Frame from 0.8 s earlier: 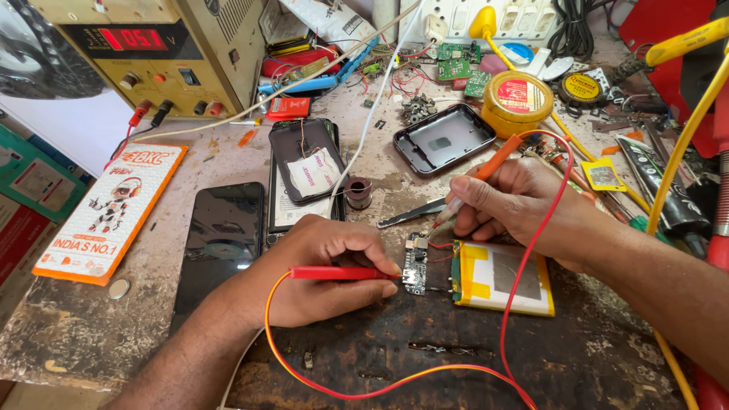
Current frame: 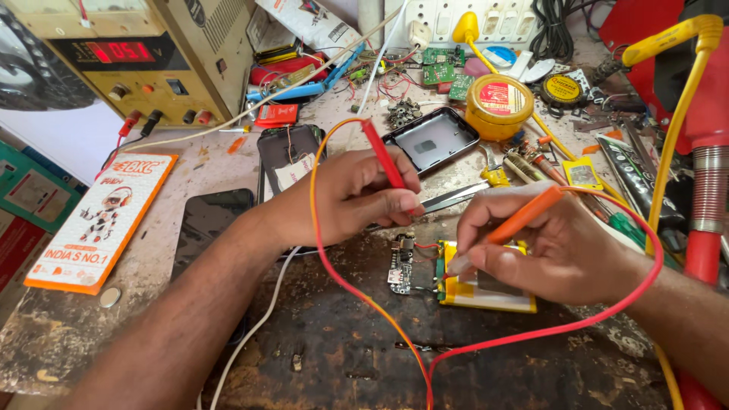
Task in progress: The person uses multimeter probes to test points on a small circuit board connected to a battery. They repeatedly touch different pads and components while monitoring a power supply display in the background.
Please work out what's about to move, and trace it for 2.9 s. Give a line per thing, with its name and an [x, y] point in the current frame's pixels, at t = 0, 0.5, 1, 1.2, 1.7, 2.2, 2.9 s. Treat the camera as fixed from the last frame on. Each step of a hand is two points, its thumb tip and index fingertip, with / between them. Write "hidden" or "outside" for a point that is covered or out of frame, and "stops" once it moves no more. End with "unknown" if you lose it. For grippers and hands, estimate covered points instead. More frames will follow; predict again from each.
red test probe: [387, 163] [382, 177] [385, 175] [386, 175] [387, 175] [384, 182] [394, 174]
orange test probe: [509, 227] [502, 218] [500, 219] [502, 216] [500, 218] [500, 216] [499, 201]
left hand: [416, 194]/[417, 195] [403, 214]/[405, 211] [411, 213]/[411, 210] [409, 213]/[408, 213] [410, 213]/[408, 212] [409, 218]/[407, 217] [413, 215]/[412, 209]
right hand: [480, 257]/[472, 257] [483, 246]/[470, 248] [478, 248]/[467, 250] [479, 247]/[468, 249] [477, 249]/[467, 250] [472, 235]/[463, 245] [472, 214]/[464, 226]

